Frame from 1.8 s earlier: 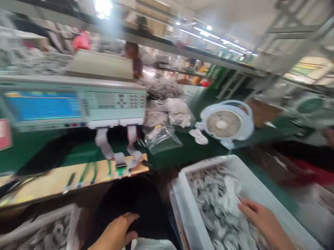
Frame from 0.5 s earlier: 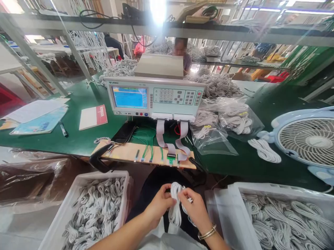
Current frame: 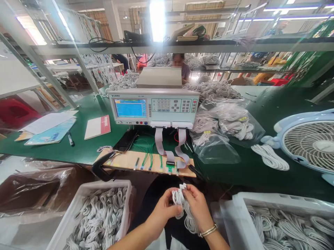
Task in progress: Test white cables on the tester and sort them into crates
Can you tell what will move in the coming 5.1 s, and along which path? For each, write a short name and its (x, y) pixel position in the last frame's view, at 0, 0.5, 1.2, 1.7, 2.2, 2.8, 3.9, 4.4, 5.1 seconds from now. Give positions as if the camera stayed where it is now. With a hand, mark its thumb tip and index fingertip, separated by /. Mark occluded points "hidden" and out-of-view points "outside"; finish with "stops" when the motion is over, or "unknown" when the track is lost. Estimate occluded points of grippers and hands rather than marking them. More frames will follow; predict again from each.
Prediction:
coiled white cable: (178, 202) (174, 195) (175, 192) (174, 190) (170, 199) hidden hidden hidden hidden
coiled white cable: (190, 219) (185, 205) (191, 213) (182, 194) (179, 202) (165, 190) (172, 209) (183, 201) (179, 197)
left hand: (181, 207)/(180, 192) (171, 179)/(174, 184) (170, 177)/(170, 182) (167, 169)/(175, 175) (166, 182)/(174, 178) (163, 191)/(168, 197) (175, 195)/(176, 193) (174, 183)/(171, 186) (169, 178)/(168, 182)
right hand: (183, 189)/(180, 189) (177, 178)/(175, 180) (181, 183)/(178, 183) (175, 175)/(175, 184) (170, 185)/(170, 194) (150, 221)/(148, 227) (177, 193)/(176, 190) (178, 183)/(177, 182) (178, 179)/(176, 179)

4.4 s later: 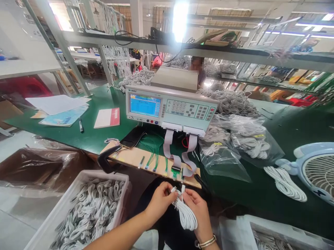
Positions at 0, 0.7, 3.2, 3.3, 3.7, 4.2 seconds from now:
left hand: (178, 191)/(174, 194) (174, 185)/(171, 189) unknown
right hand: (183, 192)/(181, 191) (183, 188)/(181, 187) outside outside outside outside/(198, 225)

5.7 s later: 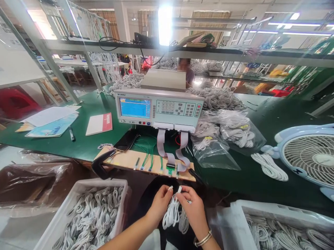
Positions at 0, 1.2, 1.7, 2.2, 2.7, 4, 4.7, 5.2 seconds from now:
coiled white cable: (172, 211) (177, 202) (173, 189) (155, 216) hidden hidden hidden hidden
coiled white cable: (184, 221) (184, 215) (175, 213) (167, 210) (160, 208) (165, 208) (170, 203) (173, 197)
left hand: (172, 188)/(172, 193) (171, 178)/(172, 182) (169, 171)/(174, 177) (157, 188)/(164, 194) (164, 203)/(169, 205) (169, 202)/(170, 193) (170, 184)/(171, 187) (169, 182)/(169, 186)
right hand: (179, 193)/(179, 188) (183, 184)/(181, 183) unknown

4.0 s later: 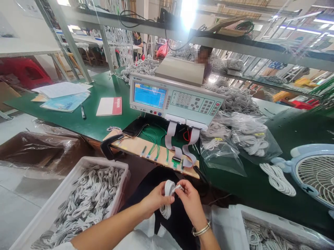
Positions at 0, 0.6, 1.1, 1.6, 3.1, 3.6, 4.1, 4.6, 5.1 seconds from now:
coiled white cable: (168, 199) (173, 195) (177, 190) (180, 191) (172, 206) hidden hidden hidden hidden
coiled white cable: hidden hidden hidden hidden hidden hidden outside (177, 209) (186, 206)
left hand: (173, 194)/(173, 186) (176, 178)/(175, 180) (175, 176)/(173, 179) (177, 175)/(175, 179) unknown
right hand: (177, 187)/(178, 185) (184, 186)/(183, 182) (182, 177)/(180, 177) (185, 183)/(181, 181) (178, 189)/(174, 198) outside outside/(275, 241) (191, 199)/(188, 187) (186, 188)/(185, 183)

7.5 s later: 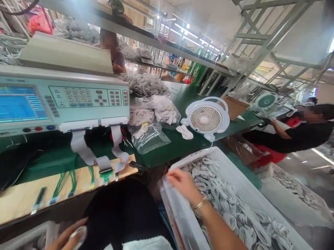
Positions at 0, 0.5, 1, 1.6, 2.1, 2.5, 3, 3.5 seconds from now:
coiled white cable: hidden hidden (131, 221) (110, 213) (125, 199) (117, 203) (120, 201) (121, 199)

